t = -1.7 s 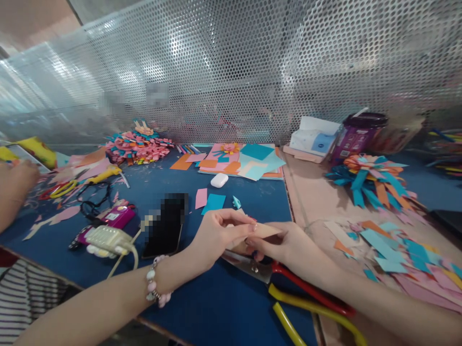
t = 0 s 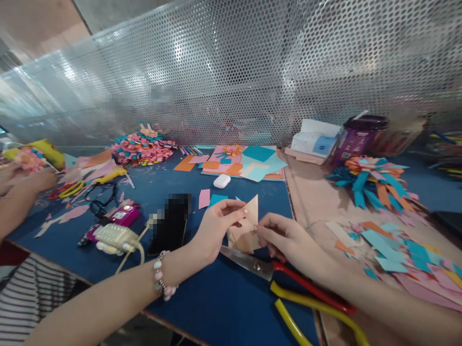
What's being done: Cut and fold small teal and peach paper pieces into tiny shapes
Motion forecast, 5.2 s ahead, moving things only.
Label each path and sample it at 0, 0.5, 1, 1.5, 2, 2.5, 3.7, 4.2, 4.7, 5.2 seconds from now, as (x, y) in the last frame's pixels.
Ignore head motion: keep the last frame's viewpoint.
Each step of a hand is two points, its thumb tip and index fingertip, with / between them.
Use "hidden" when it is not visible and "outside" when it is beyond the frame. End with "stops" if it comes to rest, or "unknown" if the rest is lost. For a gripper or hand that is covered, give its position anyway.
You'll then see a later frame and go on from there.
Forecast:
small peach paper square: (250, 212) (258, 218) (256, 219) (254, 217) (251, 215) (255, 214) (253, 210) (256, 212) (260, 215) (259, 218)
left hand: (247, 210)/(246, 206) (249, 208)/(255, 218) (252, 212)/(255, 219) (252, 216)/(250, 221) (248, 208)/(251, 220) (253, 215)/(254, 221) (250, 210)/(254, 218) (255, 218)/(249, 207) (254, 217)/(249, 214) (256, 220)/(252, 217)
right hand: (256, 228)/(263, 237) (256, 222)/(265, 238) (260, 217)/(268, 236) (255, 225)/(255, 216) (259, 222)/(252, 211) (266, 213)/(255, 225) (264, 221)/(255, 217) (263, 216)/(258, 219) (263, 217)/(264, 204) (263, 216)/(263, 212)

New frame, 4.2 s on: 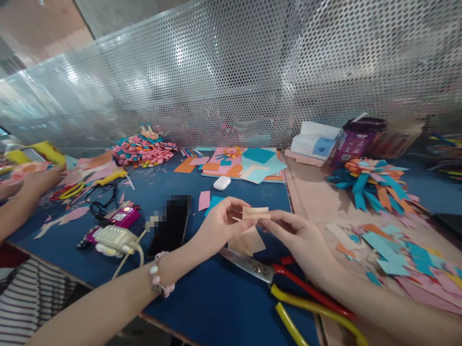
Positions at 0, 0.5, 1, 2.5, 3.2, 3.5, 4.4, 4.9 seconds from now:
small peach paper square: (256, 213) (259, 217) (259, 220) (257, 223) (257, 228) (255, 230) (262, 229) (260, 228)
left hand: (255, 220)/(249, 208) (254, 219)/(249, 216) (256, 222)/(252, 219) (254, 222)/(257, 217) (254, 224)/(255, 223) (254, 229)/(256, 228) stops
right hand: (263, 218)/(258, 221) (262, 219)/(264, 206) (263, 218)/(263, 214) (264, 217)/(263, 219) (262, 221)/(260, 225) (261, 227)/(258, 230) (255, 230)/(257, 243) (254, 231)/(255, 241)

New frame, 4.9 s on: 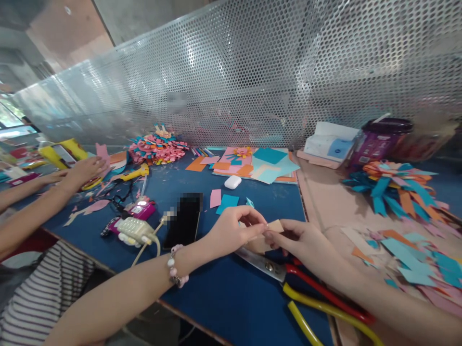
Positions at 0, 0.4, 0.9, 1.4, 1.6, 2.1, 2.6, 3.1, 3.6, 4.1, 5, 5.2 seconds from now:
right hand: (267, 230)/(267, 240) (267, 228)/(269, 242) (271, 224)/(270, 244) (269, 226)/(269, 243) (268, 228)/(270, 244) (267, 231)/(264, 244) (266, 235)/(266, 251) (265, 234)/(268, 253) (264, 236)/(263, 252) (268, 231)/(268, 246) (269, 227)/(267, 240) (265, 229)/(265, 237)

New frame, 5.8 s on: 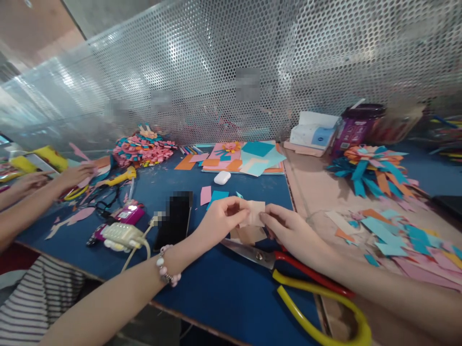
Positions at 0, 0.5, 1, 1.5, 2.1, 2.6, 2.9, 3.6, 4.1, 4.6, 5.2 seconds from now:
left hand: (251, 211)/(251, 211) (248, 209)/(248, 210) (259, 217)/(253, 209) (257, 215)/(253, 210) stops
right hand: (262, 214)/(269, 228) (263, 217)/(249, 201) (262, 210)/(260, 215) (264, 212)/(260, 201) (264, 209)/(261, 209) (263, 210)/(262, 209) (263, 209)/(262, 209) (261, 210)/(260, 210) (259, 216)/(257, 218) (255, 217)/(256, 226) (254, 221)/(257, 234)

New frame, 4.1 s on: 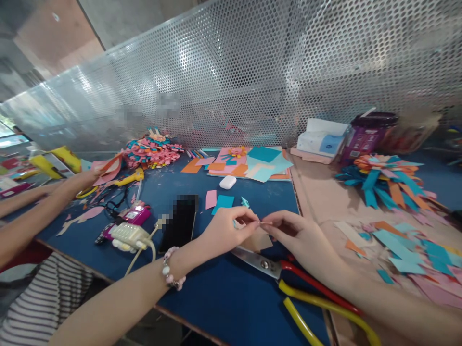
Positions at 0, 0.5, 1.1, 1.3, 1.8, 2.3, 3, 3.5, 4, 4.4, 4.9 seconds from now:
small peach paper square: (258, 224) (266, 224) (267, 227) (265, 223) (261, 225) (259, 221) (268, 223) (271, 225) (272, 228) (271, 226) (261, 228)
right hand: (266, 224)/(263, 225) (261, 225)/(262, 234) (260, 229)/(262, 243) (262, 227)/(268, 243) (263, 225)/(271, 242) (266, 220)/(266, 235) (259, 231)/(253, 237) (259, 234)/(260, 248) (259, 238)/(256, 245) (261, 236)/(255, 241) (268, 213)/(261, 216)

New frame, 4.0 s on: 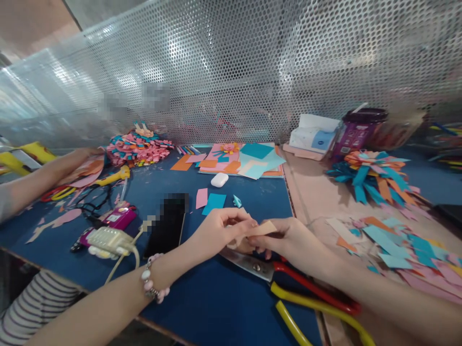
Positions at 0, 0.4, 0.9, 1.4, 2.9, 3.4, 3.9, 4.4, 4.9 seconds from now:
small peach paper square: (264, 228) (263, 226) (252, 228) (252, 222) (245, 218) (249, 217) (251, 221) (250, 221) (253, 216)
left hand: (256, 223)/(254, 230) (252, 221)/(256, 228) (252, 222)/(252, 226) (248, 215)/(248, 210) (252, 219)/(251, 208) (249, 219)/(246, 198) (251, 219)/(248, 218) (254, 228)/(251, 219) (251, 227)/(254, 221)
right hand: (251, 239)/(247, 247) (253, 237)/(246, 242) (260, 213)/(253, 215) (259, 222)/(254, 220) (263, 232)/(251, 218) (259, 222)/(255, 222) (261, 219)/(257, 225) (260, 218)/(259, 227) (260, 218)/(260, 228)

